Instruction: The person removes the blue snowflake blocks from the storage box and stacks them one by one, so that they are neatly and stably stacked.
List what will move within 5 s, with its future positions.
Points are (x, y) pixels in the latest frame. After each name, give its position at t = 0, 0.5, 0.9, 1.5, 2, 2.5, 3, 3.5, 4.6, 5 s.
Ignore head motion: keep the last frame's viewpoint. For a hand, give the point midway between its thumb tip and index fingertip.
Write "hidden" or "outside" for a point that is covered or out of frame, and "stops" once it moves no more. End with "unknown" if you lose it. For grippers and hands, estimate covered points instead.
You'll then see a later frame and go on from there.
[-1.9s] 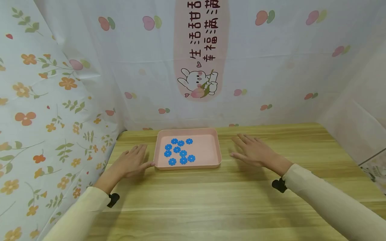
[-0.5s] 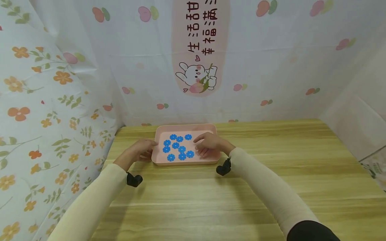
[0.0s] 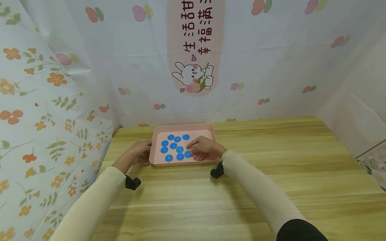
blue snowflake block: (188, 154) (188, 154) (190, 153) (197, 141) (214, 134) (225, 139) (227, 141) stops
right hand: (189, 151) (189, 154) (193, 153) (199, 141) (216, 132) (229, 136) (231, 139) (230, 134) (198, 130) (192, 131)

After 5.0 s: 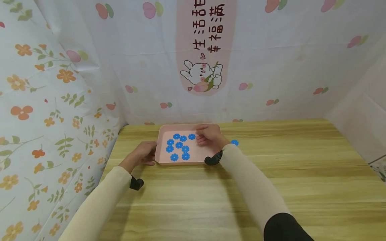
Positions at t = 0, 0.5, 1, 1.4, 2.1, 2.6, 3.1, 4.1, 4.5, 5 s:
blue snowflake block: (192, 137) (192, 136) (192, 139) (194, 139) (202, 136) (220, 131) (232, 134) (234, 142) stops
right hand: (198, 131) (193, 135) (193, 138) (195, 142) (203, 137) (221, 131) (235, 133) (238, 140) (237, 137) (223, 128)

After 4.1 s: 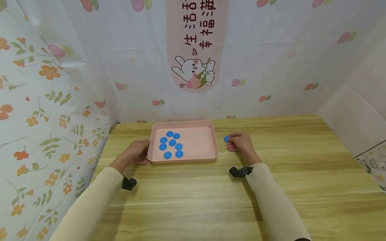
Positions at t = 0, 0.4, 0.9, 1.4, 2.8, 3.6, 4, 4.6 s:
blue snowflake block: (179, 154) (179, 154) (179, 154) (179, 154) (179, 154) (184, 146) (198, 133) (218, 130)
right hand: (231, 137) (230, 134) (216, 125) (200, 129) (180, 155) (185, 146) (199, 133) (221, 129)

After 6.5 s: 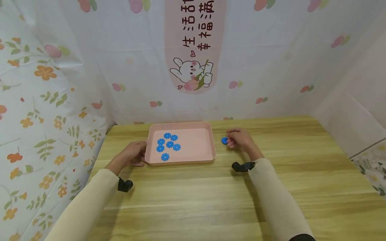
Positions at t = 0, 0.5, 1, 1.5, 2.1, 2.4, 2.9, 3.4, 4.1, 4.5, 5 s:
blue snowflake block: (177, 147) (177, 147) (177, 147) (177, 147) (176, 147) (178, 147) (182, 142) (199, 134) (222, 133) (224, 138) (225, 140)
right hand: (228, 133) (213, 124) (192, 129) (183, 139) (177, 147) (178, 148) (183, 144) (199, 133) (224, 131) (227, 135) (227, 137)

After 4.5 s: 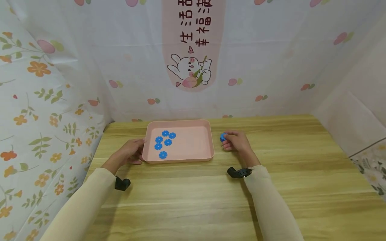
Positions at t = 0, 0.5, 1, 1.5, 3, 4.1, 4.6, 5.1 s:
blue snowflake block: (172, 135) (172, 135) (172, 135) (172, 135) (172, 135) (178, 135) (191, 130) (211, 127)
right hand: (226, 133) (226, 135) (226, 133) (213, 120) (174, 134) (179, 140) (192, 132) (213, 126)

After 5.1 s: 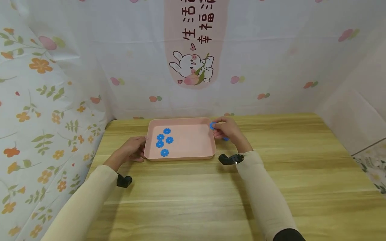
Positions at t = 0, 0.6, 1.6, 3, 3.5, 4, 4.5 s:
blue snowflake block: (213, 125) (226, 132) (225, 135) stops
right hand: (215, 124) (229, 130) (229, 133) (184, 123) (176, 132) (170, 139) (173, 140)

